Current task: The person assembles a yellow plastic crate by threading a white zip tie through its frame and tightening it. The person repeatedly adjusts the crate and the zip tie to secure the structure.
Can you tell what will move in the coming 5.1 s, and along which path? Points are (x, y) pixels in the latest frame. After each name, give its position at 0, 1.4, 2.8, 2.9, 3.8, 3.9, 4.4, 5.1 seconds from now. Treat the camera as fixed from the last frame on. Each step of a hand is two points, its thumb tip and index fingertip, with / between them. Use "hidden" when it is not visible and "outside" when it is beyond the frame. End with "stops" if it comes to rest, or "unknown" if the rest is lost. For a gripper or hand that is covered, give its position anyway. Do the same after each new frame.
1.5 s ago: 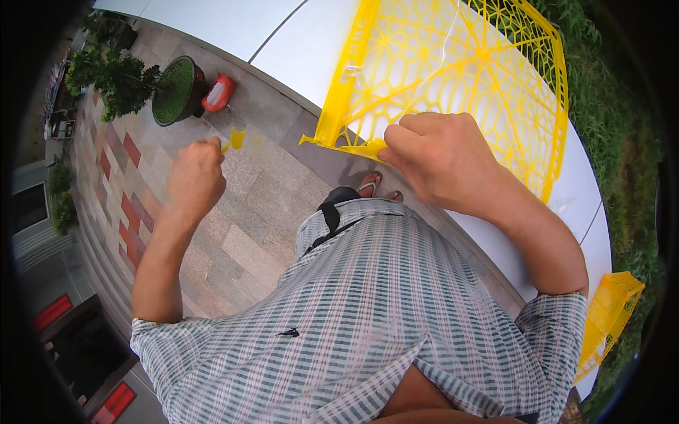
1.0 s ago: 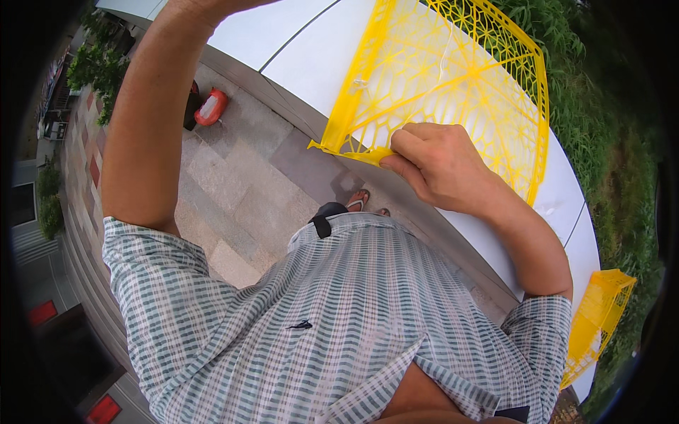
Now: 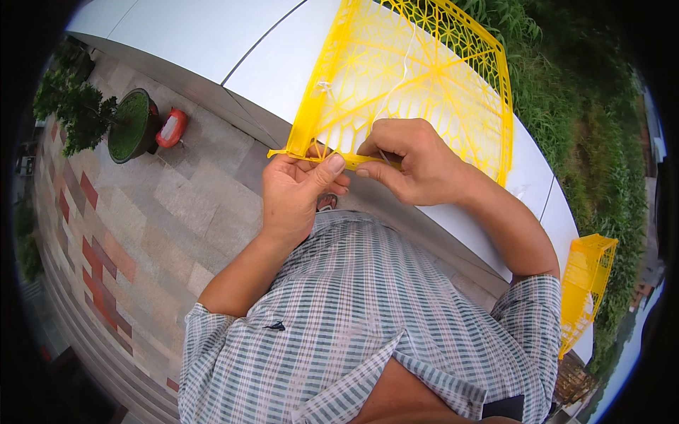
flat yellow lattice crate panel: (419, 83) (427, 108) (443, 119) (443, 119) (438, 112) (436, 110) (435, 117) (425, 108)
white plastic tie strip: (405, 66) (577, 211) (377, 281) (375, 277) (379, 284) (378, 283) (376, 285) (390, 289)
small black-handled knife: hidden (547, 247) (547, 247) (547, 247) (529, 270) (528, 267) (503, 264) (436, 229)
left hand: (328, 157)/(330, 153) (339, 170)/(335, 169) (424, 218)/(425, 222) (421, 220)/(423, 224) (421, 223)/(423, 225) (420, 221)/(421, 223) (417, 217)/(413, 222) (417, 220)/(409, 225)
right hand: (364, 166)/(373, 158) (581, 232)/(585, 214) (526, 262)/(539, 251) (542, 249)/(556, 241) (521, 275)/(529, 269) (525, 271)/(530, 269) (495, 262)/(500, 261) (434, 239)/(441, 233)

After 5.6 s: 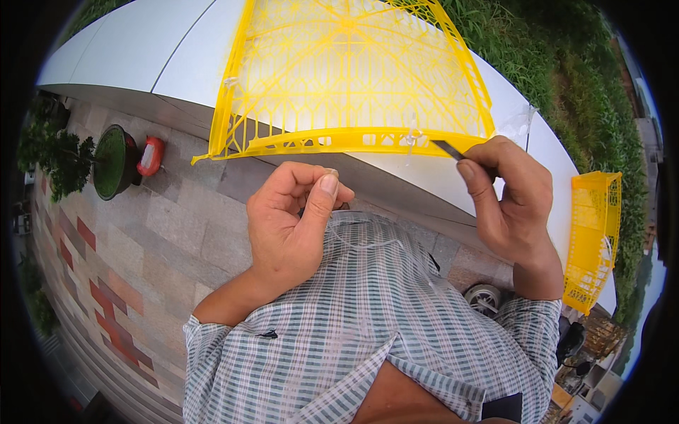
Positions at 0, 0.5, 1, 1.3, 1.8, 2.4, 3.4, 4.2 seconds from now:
white plastic tie strip: (350, 244) (395, 221) (404, 226) (417, 228) (387, 196) (331, 155) (436, 227) (433, 222)
small black-handled knife: (460, 157) (524, 161) (479, 163) stops
left hand: (336, 180)/(337, 179) (389, 201)/(380, 197) (399, 210)/(391, 201) (288, 157)/(285, 144) (295, 128)/(302, 117) (300, 143)/(312, 139) (318, 156)/(319, 135) (318, 148)/(321, 131)
right hand: (465, 168)/(469, 164) (521, 158)/(523, 157) (400, 221)/(400, 201) (396, 179)/(392, 168) (327, 124)/(332, 123) (337, 155)/(345, 154) (353, 153)/(356, 146) (341, 141)/(333, 129)

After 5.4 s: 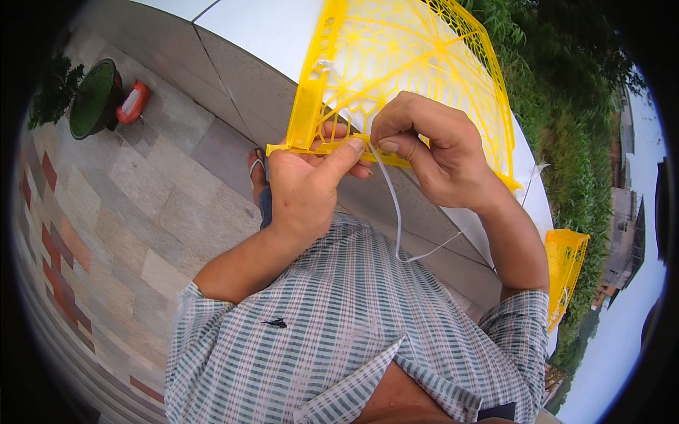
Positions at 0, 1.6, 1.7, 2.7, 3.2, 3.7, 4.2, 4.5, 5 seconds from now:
white plastic tie strip: (399, 220) (389, 219) (388, 218) (391, 215) (387, 220) (382, 219) (413, 225) (418, 231) (410, 225)
left hand: (357, 143)/(351, 126) (360, 150)/(348, 110) (359, 149)/(348, 109) (368, 165)/(360, 127) (367, 164)/(358, 126) (369, 162)/(360, 124) (371, 157)/(361, 131) (369, 159)/(359, 127) (371, 162)/(357, 123)
right hand: (386, 145)/(384, 141) (377, 133)/(370, 128) (377, 131)/(370, 124) (381, 133)/(380, 119) (381, 138)/(365, 132) (379, 133)/(387, 134) (390, 131)/(389, 129) (378, 132)/(375, 129) (383, 131)/(388, 134)

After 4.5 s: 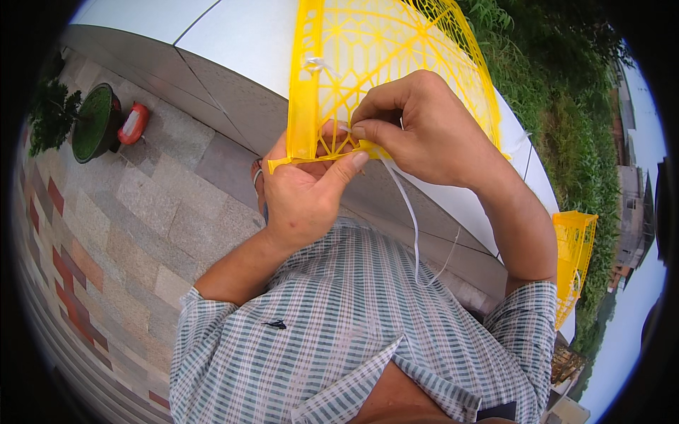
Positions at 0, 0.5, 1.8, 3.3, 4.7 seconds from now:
flat yellow lattice crate panel: (401, 53) (397, 48) (385, 44) (387, 41) (418, 63)
white plastic tie strip: (415, 225) (406, 220) (426, 207) (341, 89) (381, 145)
left hand: (358, 157)/(345, 126) (360, 160)/(343, 123) (353, 146)/(344, 128) (335, 131)/(333, 124) (374, 140)/(389, 139)
right hand: (365, 130)/(362, 127) (369, 128)/(375, 130) (341, 133)/(341, 131) (348, 119)/(353, 123) (390, 150)/(389, 146)

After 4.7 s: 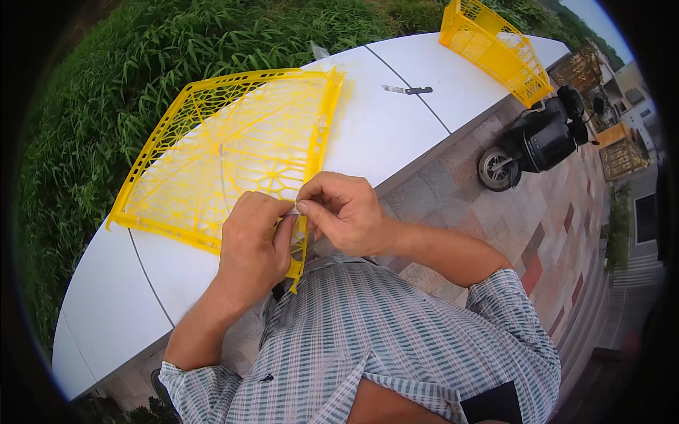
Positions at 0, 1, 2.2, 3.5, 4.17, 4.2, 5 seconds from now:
flat yellow lattice crate panel: (233, 154) (232, 147) (228, 149) (217, 154) (220, 154) (220, 154) (216, 175)
white plastic tie strip: (294, 214) (285, 215) (285, 217) (190, 224) (183, 237) stops
left hand: (288, 217)/(290, 207) (279, 219)/(277, 220) (282, 220)/(279, 225) (260, 223)/(252, 226) (266, 231)/(254, 233) (266, 232)/(253, 233) (273, 225)/(254, 234)
right hand: (301, 207)/(297, 207) (299, 231)/(299, 219) (294, 233)/(300, 228) (298, 241)/(298, 232) (297, 241)/(301, 236) (297, 240)/(301, 235) (330, 227)/(325, 218)

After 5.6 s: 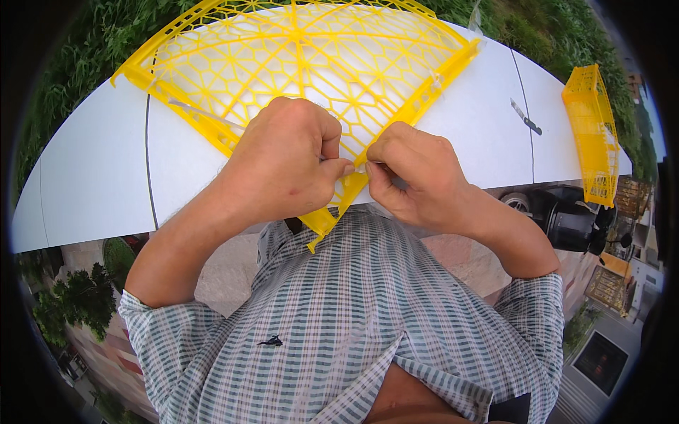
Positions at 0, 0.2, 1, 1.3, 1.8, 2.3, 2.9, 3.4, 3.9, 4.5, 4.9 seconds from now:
flat yellow lattice crate panel: (297, 69) (294, 67) (297, 53) (289, 53) (302, 60) (302, 53) (317, 47) (305, 44) (296, 38) (290, 29) (275, 55)
white plastic tie strip: (217, 118) (217, 117) (431, 45) (418, 127) (399, 129) (345, 134) (370, 191) (384, 188) (381, 170) (361, 187) (389, 229)
left hand: (336, 164)/(316, 166) (336, 163)/(320, 161) (372, 175)/(392, 152) (351, 135)/(360, 67) (344, 158)/(349, 128) (341, 157)/(346, 134) (329, 147)/(336, 150) (324, 132)/(324, 133) (325, 127)/(317, 127) (319, 115)/(301, 117) (330, 117)/(313, 119)
right hand: (373, 169)/(375, 162) (361, 162)/(365, 160) (373, 140)/(364, 139) (370, 150)/(364, 147) (368, 166)/(357, 165) (361, 160)/(361, 153) (332, 172)/(345, 162) (352, 184)/(358, 168) (342, 187)/(345, 176) (322, 204)/(338, 202) (382, 211)/(378, 194)

